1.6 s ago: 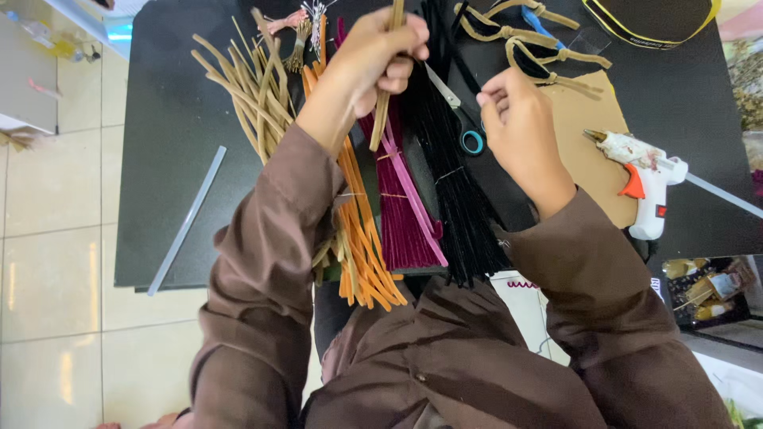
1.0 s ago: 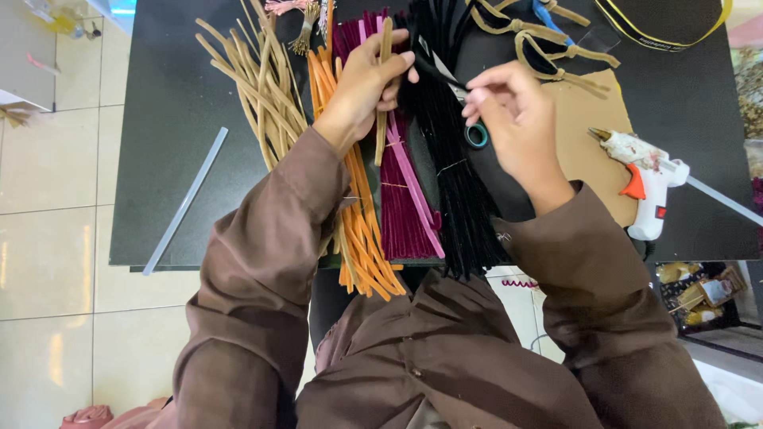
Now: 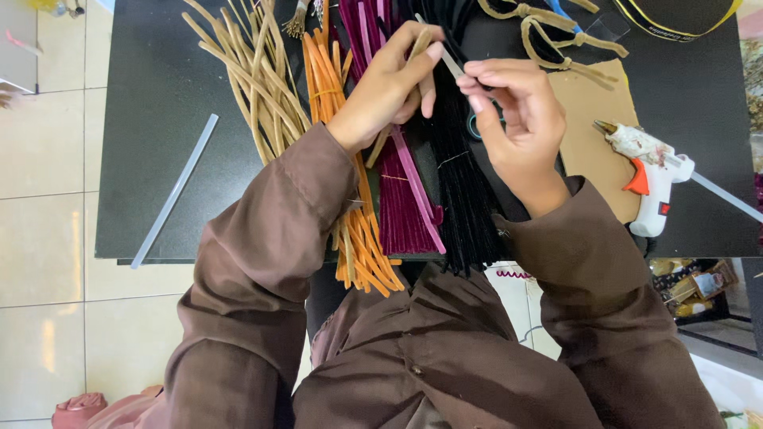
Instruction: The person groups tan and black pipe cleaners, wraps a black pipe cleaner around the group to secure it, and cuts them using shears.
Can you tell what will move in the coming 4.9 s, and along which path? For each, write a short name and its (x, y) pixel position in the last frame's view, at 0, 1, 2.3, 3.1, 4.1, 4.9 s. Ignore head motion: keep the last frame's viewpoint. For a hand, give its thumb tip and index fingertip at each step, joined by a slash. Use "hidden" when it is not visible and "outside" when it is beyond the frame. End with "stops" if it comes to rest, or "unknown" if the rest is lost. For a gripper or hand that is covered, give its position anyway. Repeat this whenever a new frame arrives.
folded tan pipe cleaners: (398, 98) (417, 97) (415, 95) (412, 112) (410, 123) (412, 127)
black pipe cleaner: (451, 113) (470, 89) (467, 102) (465, 101) (462, 108) (464, 113)
left hand: (439, 45)/(446, 46) (468, 81)/(471, 86) (468, 91)/(460, 95) (465, 89)/(457, 99) (467, 98)/(460, 106) (468, 100)/(461, 106)
right hand: (476, 94)/(482, 80) (483, 84)/(491, 76) (482, 92)/(485, 91) (471, 97)/(478, 76) (469, 101)/(479, 100) (472, 102)/(480, 100)

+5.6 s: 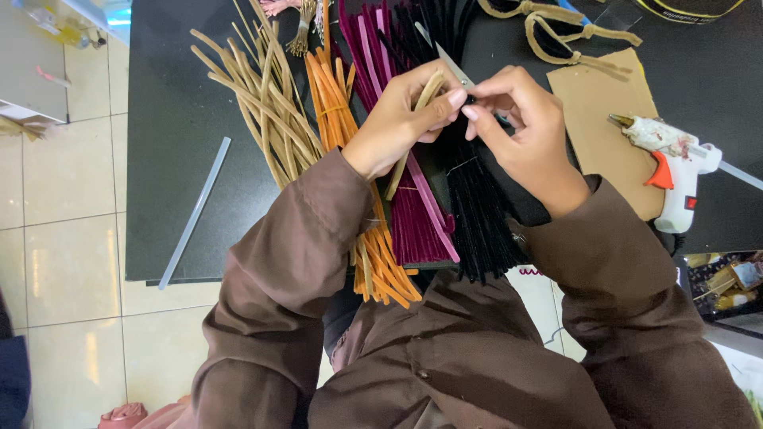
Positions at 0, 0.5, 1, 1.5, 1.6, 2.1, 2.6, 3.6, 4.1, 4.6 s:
folded tan pipe cleaners: (410, 133) (420, 129) (419, 131) (407, 129) (406, 130) (400, 139) (404, 132) (404, 133) (395, 137) (392, 131)
black pipe cleaner: (465, 113) (475, 107) (473, 109) (450, 106) (441, 103) (427, 94) (433, 84) (440, 92) (440, 77) (441, 73)
left hand: (464, 95)/(455, 108) (472, 100)/(468, 108) (472, 109)/(475, 96) (446, 81)/(444, 83) (441, 80)/(437, 81) (417, 56)/(428, 66) (413, 45)/(426, 55) (414, 59)/(421, 71) (418, 56)/(421, 46) (419, 49)/(431, 39)
right hand: (467, 107)/(477, 100) (479, 105)/(482, 94) (484, 107)/(488, 97) (460, 114)/(473, 94) (444, 120)/(454, 99) (427, 118)/(436, 111) (442, 100)/(452, 102) (451, 102)/(452, 98) (454, 111)/(467, 113) (458, 98)/(466, 109)

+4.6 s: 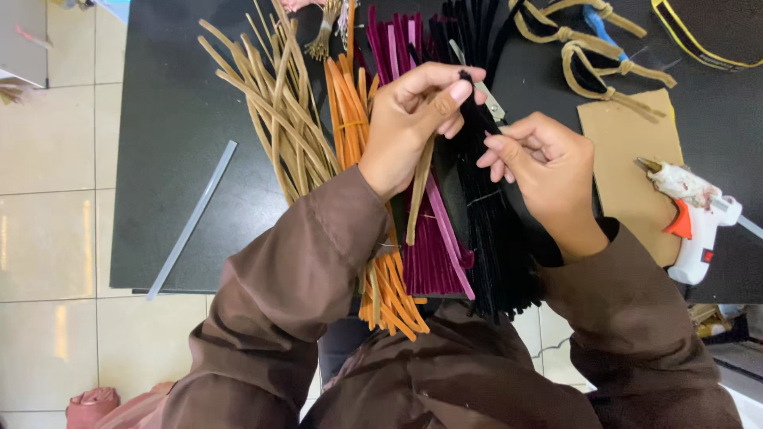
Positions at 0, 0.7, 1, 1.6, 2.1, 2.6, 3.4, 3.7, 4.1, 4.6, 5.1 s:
black pipe cleaner: (479, 113) (490, 108) (490, 106) (494, 120) (500, 123) (504, 157) (500, 128) (501, 128) (497, 121) (480, 127) (481, 123)
left hand: (463, 90)/(476, 80) (475, 97)/(469, 104) (477, 99)/(481, 103) (486, 109)/(475, 120) (496, 129)/(490, 132) (498, 136)/(511, 117) (486, 114)/(498, 111) (488, 116)/(496, 114) (468, 94)/(475, 100) (450, 89)/(455, 97) (446, 90)/(451, 99)
right hand: (490, 137)/(497, 149) (502, 129)/(497, 151) (502, 133)/(493, 149) (503, 136)/(506, 139) (505, 132)/(499, 143) (512, 157)/(500, 179) (512, 135)/(512, 155) (514, 135)/(511, 155) (509, 136)/(524, 110) (488, 138)/(500, 134) (497, 134)/(503, 141)

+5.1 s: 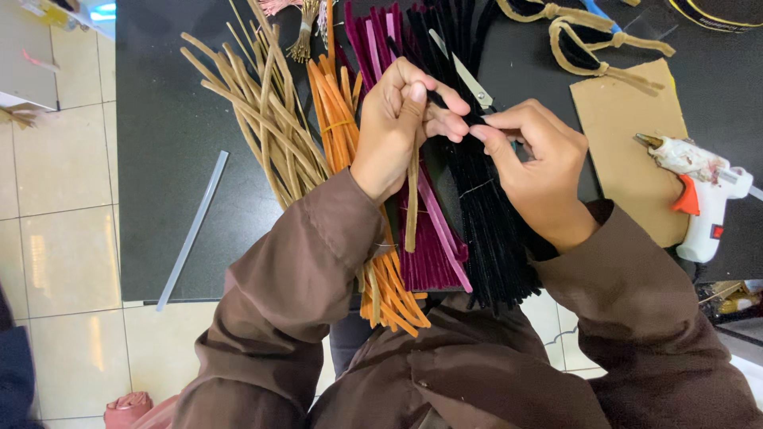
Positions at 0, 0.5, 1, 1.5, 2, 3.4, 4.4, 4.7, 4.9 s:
folded tan pipe cleaners: (414, 174) (414, 174) (413, 176) (419, 181) (425, 175) (429, 116) (429, 129) (424, 123) (427, 114)
black pipe cleaner: (463, 113) (462, 115) (473, 88) (489, 136) (557, 112) (520, 166) (510, 165) (505, 164) (506, 159)
left hand: (422, 83)/(430, 91) (422, 83)/(432, 91) (441, 88)/(453, 56) (469, 106)/(462, 105) (446, 122)/(468, 56) (451, 95)/(442, 89) (454, 100)/(440, 94) (448, 90)/(436, 90) (453, 97)/(437, 93)
right hand: (481, 122)/(488, 130) (486, 126)/(480, 147) (497, 112)/(496, 119) (491, 122)/(509, 121) (571, 94)/(586, 110) (548, 147)/(541, 148) (536, 144)/(534, 140) (526, 142)/(523, 142) (528, 139)/(525, 139)

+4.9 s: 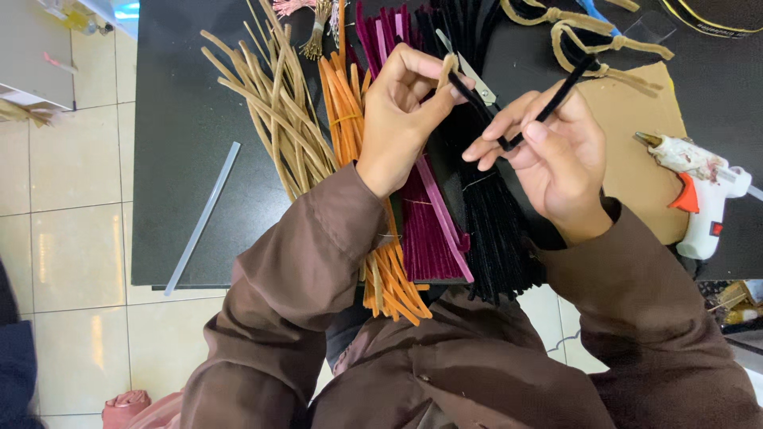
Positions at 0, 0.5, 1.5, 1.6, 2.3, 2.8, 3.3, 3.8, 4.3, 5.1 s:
folded tan pipe cleaners: (432, 101) (482, 115) (483, 135) (453, 141) (396, 115) (426, 143) (419, 131) (426, 144) (439, 158) (439, 159)
black pipe cleaner: (507, 145) (513, 128) (536, 112) (535, 116) (460, 80) (415, 58) (379, 38) (414, 69) (447, 100) (440, 105)
black pipe cleaner: hidden hidden hidden hidden hidden (467, 69) (455, 86) (470, 146) (491, 126) (492, 134)
left hand: (457, 85)/(442, 81) (494, 120)/(484, 111) (499, 127)/(488, 143) (505, 140)/(503, 129) (376, 24)/(411, 24) (441, 68)/(452, 59) (399, 45)/(422, 48) (450, 83)/(452, 94) (498, 126)/(486, 121) (492, 131)/(486, 125)
right hand: (529, 125)/(526, 126) (530, 118)/(535, 99) (560, 98)/(565, 97) (545, 108)/(553, 107) (467, 135)/(469, 107) (497, 112)/(496, 104) (527, 134)/(504, 106) (523, 106)/(525, 87) (502, 120)/(512, 96) (501, 129)/(504, 115)

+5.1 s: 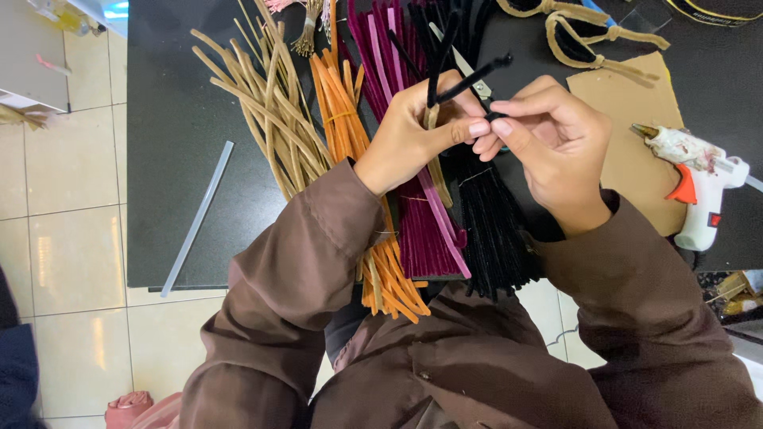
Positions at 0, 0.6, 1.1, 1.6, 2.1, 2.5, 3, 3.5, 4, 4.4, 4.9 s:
folded tan pipe cleaners: (433, 155) (433, 161) (434, 163) (436, 168) (438, 176) (427, 149) (429, 161) (434, 171) (416, 143) stops
black pipe cleaner: (433, 100) (435, 100) (435, 102) (432, 105) (435, 122) (405, 95) (399, 75) (404, 86) (390, 74) stops
black pipe cleaner: (486, 129) (468, 161) (457, 176) (456, 188) (479, 163) (476, 115) (461, 124) (465, 126) (468, 105) (468, 117) (467, 122)
left hand: (486, 126)/(480, 120) (486, 141)/(473, 134) (486, 147)/(476, 147) (489, 145)/(492, 142) (501, 143)/(495, 141) (480, 107)/(482, 104) (446, 90)/(443, 87) (456, 101)/(447, 103) (451, 80)/(449, 90) (459, 92)/(452, 99) (462, 96)/(455, 89)
right hand: (496, 124)/(498, 109) (492, 136)/(495, 123) (489, 141)/(491, 119) (487, 152)/(495, 139) (501, 127)/(509, 126) (479, 138)/(497, 98) (466, 146)/(492, 150) (462, 148)/(487, 115) (472, 130)/(482, 145) (472, 137)/(464, 159) (473, 136)/(462, 160)

